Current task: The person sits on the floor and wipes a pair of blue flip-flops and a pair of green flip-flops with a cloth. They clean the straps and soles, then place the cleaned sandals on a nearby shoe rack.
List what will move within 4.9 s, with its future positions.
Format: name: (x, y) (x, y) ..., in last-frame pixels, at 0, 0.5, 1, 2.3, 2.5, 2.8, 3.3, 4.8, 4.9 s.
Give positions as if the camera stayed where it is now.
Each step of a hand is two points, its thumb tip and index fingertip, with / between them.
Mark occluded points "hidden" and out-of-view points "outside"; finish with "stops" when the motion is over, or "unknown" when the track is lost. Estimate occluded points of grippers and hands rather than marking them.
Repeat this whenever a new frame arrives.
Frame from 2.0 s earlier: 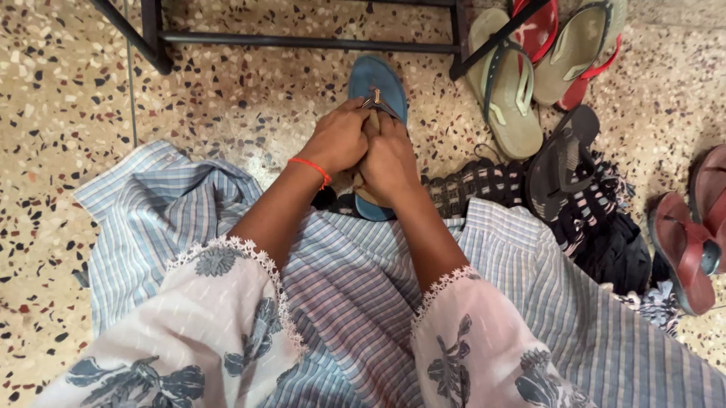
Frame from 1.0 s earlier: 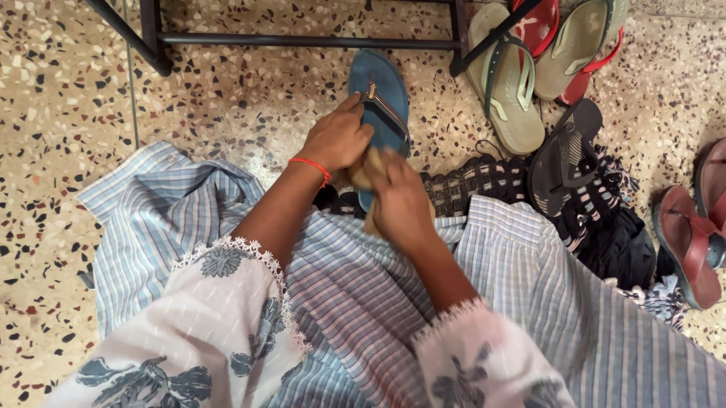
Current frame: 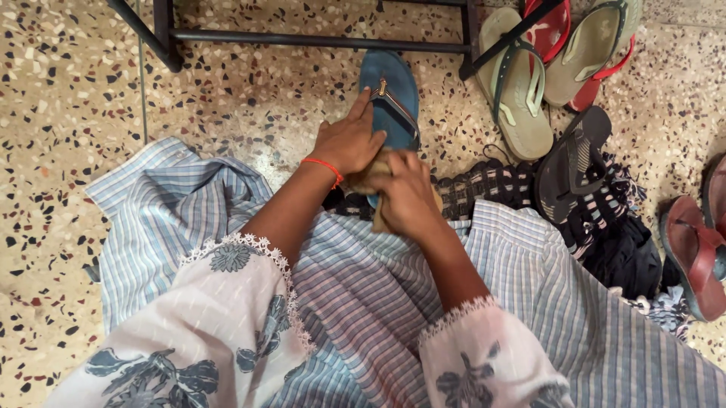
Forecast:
tan cloth: (383, 185) (440, 178) (434, 161) (377, 163) (376, 159) (383, 177) (380, 164) (379, 146) (378, 146)
left hand: (381, 135)/(366, 99) (359, 147)/(365, 101) (359, 145)/(367, 101) (363, 137)/(373, 100) (361, 138)/(373, 99) (369, 140)/(368, 97) (367, 137)/(370, 98) (363, 144)/(370, 95) (364, 142)/(370, 94)
right hand: (380, 189)/(360, 185) (448, 183)/(424, 178) (402, 144)/(394, 126) (387, 145)/(384, 114) (389, 140)/(382, 105) (390, 173)/(388, 139) (382, 156)/(389, 123) (389, 142)/(386, 110) (391, 135)/(386, 101)

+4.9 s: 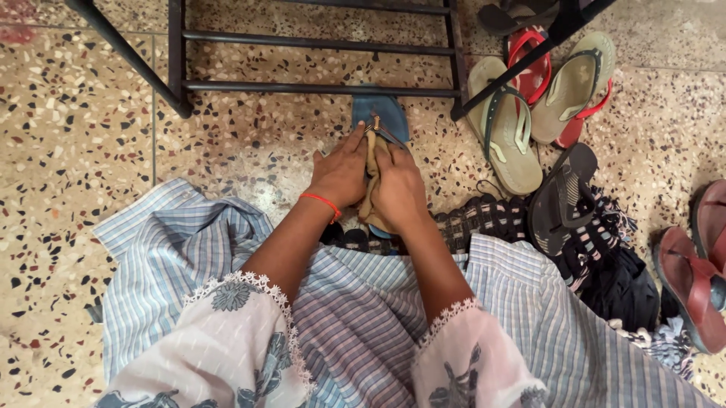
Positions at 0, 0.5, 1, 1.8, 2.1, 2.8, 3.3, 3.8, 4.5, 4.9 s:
tan cloth: (373, 184) (374, 180) (375, 184) (373, 198) (372, 199) (389, 260) (436, 255) (398, 232) stops
left hand: (360, 179)/(365, 135) (362, 179)/(364, 134) (360, 182)/(362, 135) (355, 185)/(362, 134) (356, 183)/(365, 135) (356, 182)/(359, 131) (356, 184)/(359, 131) (358, 184)/(358, 130) (399, 212)/(384, 172) (396, 166)/(384, 152)
right hand: (385, 173)/(379, 141) (387, 173)/(379, 146) (385, 174)/(383, 150) (377, 189)/(377, 162) (373, 176)/(376, 146) (399, 249)/(373, 231) (448, 234)/(423, 208) (400, 214)/(391, 195) (399, 222)/(392, 201) (410, 219)/(409, 188)

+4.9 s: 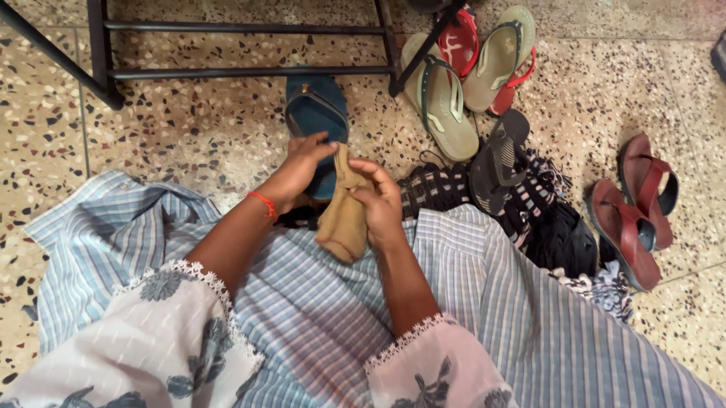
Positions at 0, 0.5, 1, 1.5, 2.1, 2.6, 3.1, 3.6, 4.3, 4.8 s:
blue flip-flop with tan sole: (319, 134) (302, 115) (300, 128) (281, 114) (289, 111) (292, 112) (321, 130) (334, 121) (316, 104) (312, 83)
tan cloth: (345, 209) (280, 162) (296, 138) (302, 100) (324, 106) (341, 125) (400, 139) (407, 143) (305, 97) (323, 90)
left hand: (333, 142)/(326, 132) (297, 133)/(307, 116) (284, 120)/(300, 113) (260, 81)/(283, 99) (268, 127)/(291, 105) (260, 124)/(288, 101) (235, 154)/(303, 119) (286, 128)/(296, 140) (299, 119)/(308, 99) (292, 105)/(295, 85)
right hand: (353, 193)/(349, 163) (285, 196)/(252, 181) (318, 155)/(293, 120) (321, 106)/(302, 72) (343, 95)/(332, 61) (354, 101)/(350, 81) (414, 92)/(405, 84) (379, 117)/(385, 74) (267, 86)/(284, 53) (348, 35)/(342, 36)

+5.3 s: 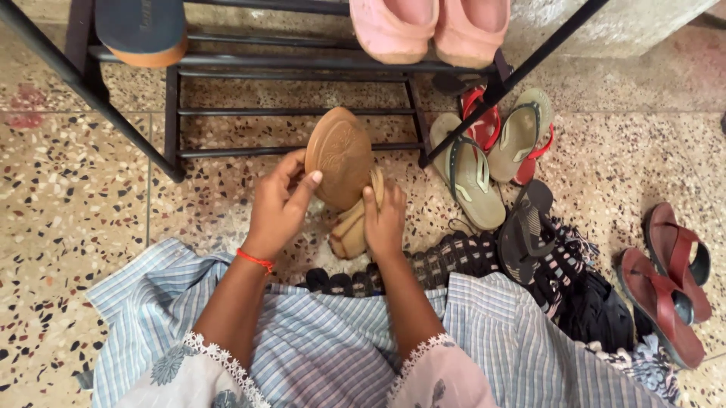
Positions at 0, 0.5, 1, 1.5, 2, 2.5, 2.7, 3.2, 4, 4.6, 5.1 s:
blue flip-flop with tan sole: (341, 164) (331, 161) (328, 162) (321, 155) (324, 164) (321, 161) (313, 150) (317, 168) (319, 157) (317, 169) (353, 126)
tan cloth: (356, 221) (323, 141) (345, 218) (319, 150) (357, 215) (304, 132) (325, 154) (369, 217) (347, 175) (366, 211) (400, 218)
left hand: (318, 172)/(320, 151) (310, 170)/(309, 136) (303, 163)/(291, 132) (296, 164)/(285, 137) (283, 163)/(275, 138) (289, 164)/(281, 136) (289, 163)/(279, 140) (289, 160)/(277, 138) (285, 160)/(271, 138) (272, 156)/(260, 134) (256, 138)/(242, 109)
right hand: (368, 188)/(380, 175) (301, 153)/(317, 107) (340, 216)/(369, 182) (327, 177)/(311, 134) (362, 233)/(350, 197) (310, 158)/(297, 113) (305, 164)/(324, 125) (370, 221)/(373, 185) (350, 207)/(357, 156) (367, 229)/(364, 180) (441, 178)/(437, 144)

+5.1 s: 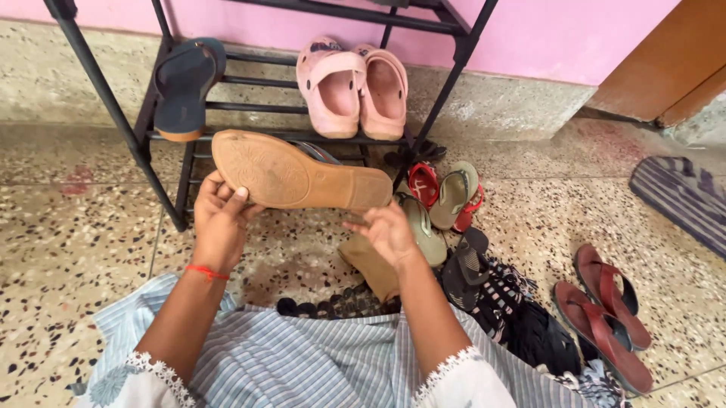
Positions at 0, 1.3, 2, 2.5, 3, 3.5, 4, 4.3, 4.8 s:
blue flip-flop with tan sole: (302, 177) (268, 87) (263, 86) (270, 86) (273, 87) (283, 109) stops
blue flip-flop with tan sole: (185, 88) (211, 79) (206, 81) (209, 82) (211, 82) (222, 110) stops
left hand: (243, 189)/(235, 173) (217, 148)/(229, 122) (218, 144)/(228, 120) (228, 145)/(226, 119) (236, 145)/(226, 116) (261, 182)/(257, 136) (320, 236)/(328, 204) (363, 255)/(374, 222) (390, 256)/(402, 227)
right hand: (371, 213)/(369, 193) (255, 147)/(264, 116) (254, 142)/(249, 124) (264, 143)/(267, 118) (265, 137)/(269, 114) (296, 176)/(298, 128) (344, 217)/(347, 184) (391, 240)/(400, 209) (413, 245)/(432, 221)

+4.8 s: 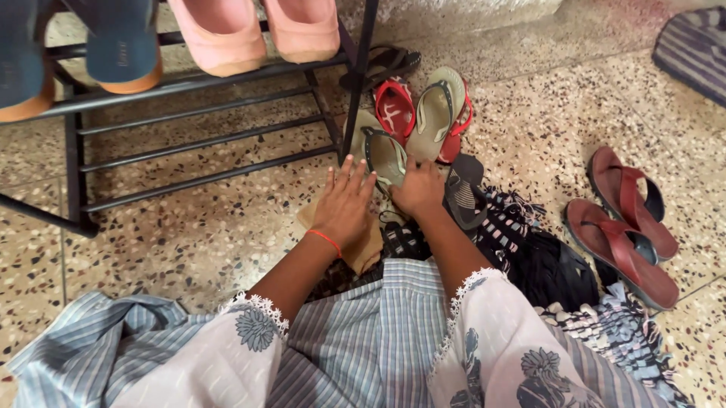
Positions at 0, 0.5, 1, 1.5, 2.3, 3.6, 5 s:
tan cloth: (354, 240) (354, 240) (352, 230) (350, 219) (287, 260) (292, 249) (303, 238)
green flip-flop: (381, 159) (392, 167) (322, 212) (282, 231) (271, 226) (269, 233) (270, 234)
left hand: (361, 209)/(371, 171) (350, 217)/(355, 183) (272, 254)/(262, 214) (237, 228)/(233, 207) (254, 229)/(250, 209) (246, 222)/(252, 217) (246, 237)/(255, 221)
right hand: (391, 188)/(413, 155) (397, 182)/(408, 175) (335, 239)/(342, 224) (306, 250)/(317, 226) (271, 270)/(272, 250) (281, 238)/(264, 221) (275, 231)/(257, 215)

